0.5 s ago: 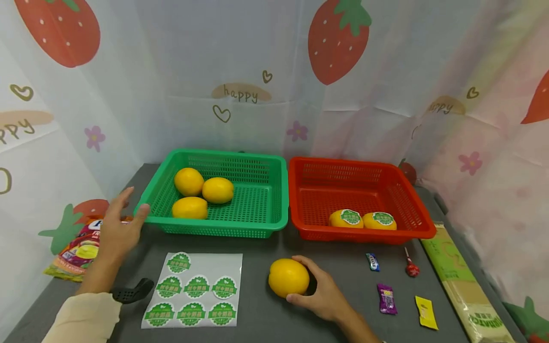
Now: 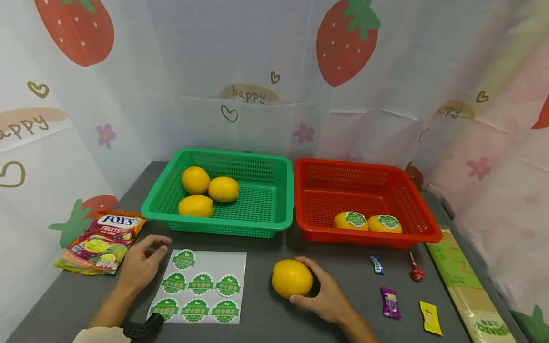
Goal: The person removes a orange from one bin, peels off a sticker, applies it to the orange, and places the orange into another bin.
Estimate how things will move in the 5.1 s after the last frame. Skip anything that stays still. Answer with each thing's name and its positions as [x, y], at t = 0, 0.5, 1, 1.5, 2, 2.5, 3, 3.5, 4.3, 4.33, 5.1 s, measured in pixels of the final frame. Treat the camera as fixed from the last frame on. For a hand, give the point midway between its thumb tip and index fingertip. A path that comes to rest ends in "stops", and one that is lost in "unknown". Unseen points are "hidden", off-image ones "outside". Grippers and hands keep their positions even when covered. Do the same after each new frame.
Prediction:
orange: [292, 279] [292, 279] [291, 278] [291, 280] [291, 279] [291, 280] [291, 279] [292, 280] [291, 278] [291, 278] [300, 267]
round green and white sticker: [184, 259] [184, 259] [186, 254] [219, 249] [269, 262] [293, 271] [295, 273] [292, 275] [292, 272] [292, 272] [297, 256]
left hand: [171, 236] [188, 246] [184, 244] [212, 239] [266, 245] [289, 254] [294, 257] [298, 265] [289, 251] [290, 253] [303, 256]
right hand: [288, 268] [288, 268] [288, 268] [288, 268] [288, 269] [289, 269] [289, 269] [290, 266] [303, 255] [307, 253] [402, 213]

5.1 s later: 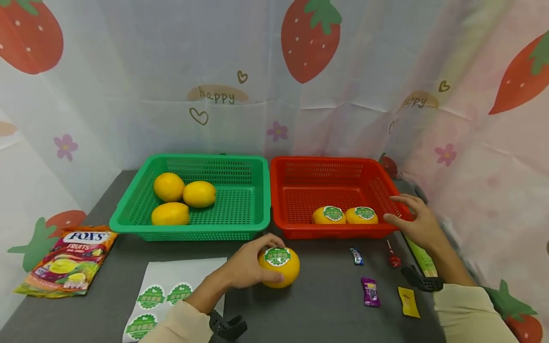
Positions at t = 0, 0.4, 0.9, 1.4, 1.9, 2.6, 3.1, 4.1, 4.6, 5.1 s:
orange: [279, 267] [294, 210] [305, 198] [300, 213] stops
round green and white sticker: [277, 255] [292, 199] [306, 190] [305, 202] [304, 214] stops
left hand: [281, 255] [296, 202] [305, 194] [306, 198] [287, 169] [209, 174] [154, 192] [144, 210] stops
right hand: [376, 204] [384, 213] [385, 213] [385, 214] [384, 213] [384, 213] [385, 213] [297, 156] [235, 162] [201, 185]

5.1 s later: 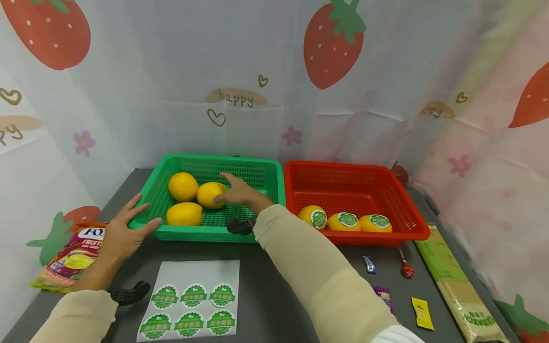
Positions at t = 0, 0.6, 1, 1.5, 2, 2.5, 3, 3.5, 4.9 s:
orange: [212, 195] [211, 197] [212, 199] [238, 198] [281, 256] [284, 282] stops
round green and white sticker: [222, 295] [222, 295] [222, 295] [222, 295] [222, 295] [222, 295] [222, 295] [222, 295] [286, 281]
left hand: [159, 209] [159, 208] [158, 208] [158, 209] [158, 208] [158, 196] [210, 245] [226, 272] [287, 263]
right hand: [218, 186] [212, 187] [211, 193] [239, 192] [280, 245] [282, 270] stops

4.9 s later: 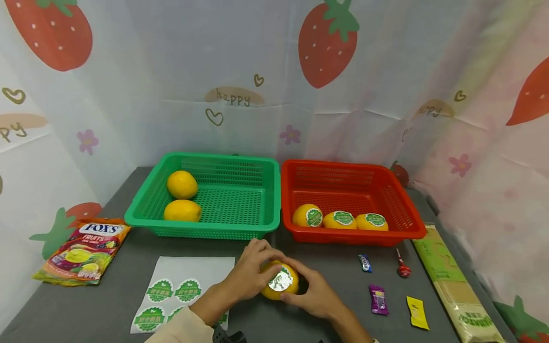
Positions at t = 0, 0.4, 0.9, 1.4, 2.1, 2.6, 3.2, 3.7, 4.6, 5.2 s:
orange: [279, 281] [277, 279] [277, 279] [279, 279] [289, 271] [336, 207] [360, 196] [357, 206] stops
round green and white sticker: [280, 278] [275, 277] [278, 274] [279, 275] [288, 261] [334, 197] [360, 189] [356, 200] stops
left hand: [282, 260] [280, 266] [274, 256] [279, 258] [292, 261] [333, 200] [353, 190] [349, 196] [278, 164] [186, 184]
right hand: [276, 267] [277, 261] [278, 255] [342, 218] [392, 217] stops

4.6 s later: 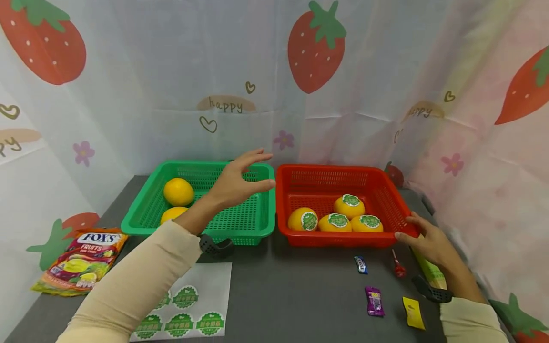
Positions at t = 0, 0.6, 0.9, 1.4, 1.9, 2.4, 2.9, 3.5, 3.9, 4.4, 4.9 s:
orange: [174, 217] [174, 217] [174, 217] [174, 217] [174, 217] [174, 217] [174, 217] [179, 216] [209, 217] [264, 277] [271, 290]
left hand: [271, 169] [180, 191] [156, 201] [151, 213] stops
right hand: [389, 222] [389, 221] [389, 221] [373, 192] [289, 176] [217, 192] [189, 208] [183, 211] [210, 212] [264, 267] [270, 278]

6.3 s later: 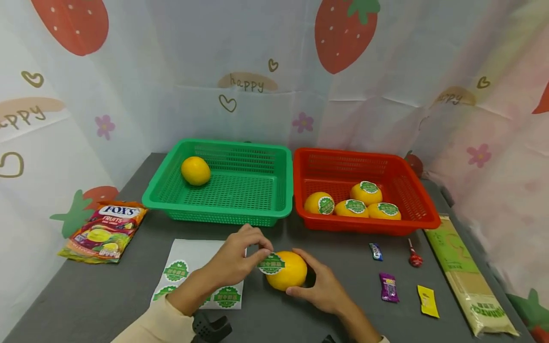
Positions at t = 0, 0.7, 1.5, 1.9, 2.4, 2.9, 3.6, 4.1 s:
orange: [287, 271] [287, 270] [285, 270] [288, 268] [328, 216] [337, 180] [333, 183] [333, 183]
round green and white sticker: [271, 263] [286, 265] [287, 264] [289, 260] [326, 206] [337, 173] stops
left hand: [268, 247] [293, 260] [284, 250] [293, 254] [326, 207] [335, 175] [326, 158] [243, 153]
right hand: [285, 260] [286, 259] [291, 246] [371, 201] [405, 209] stops

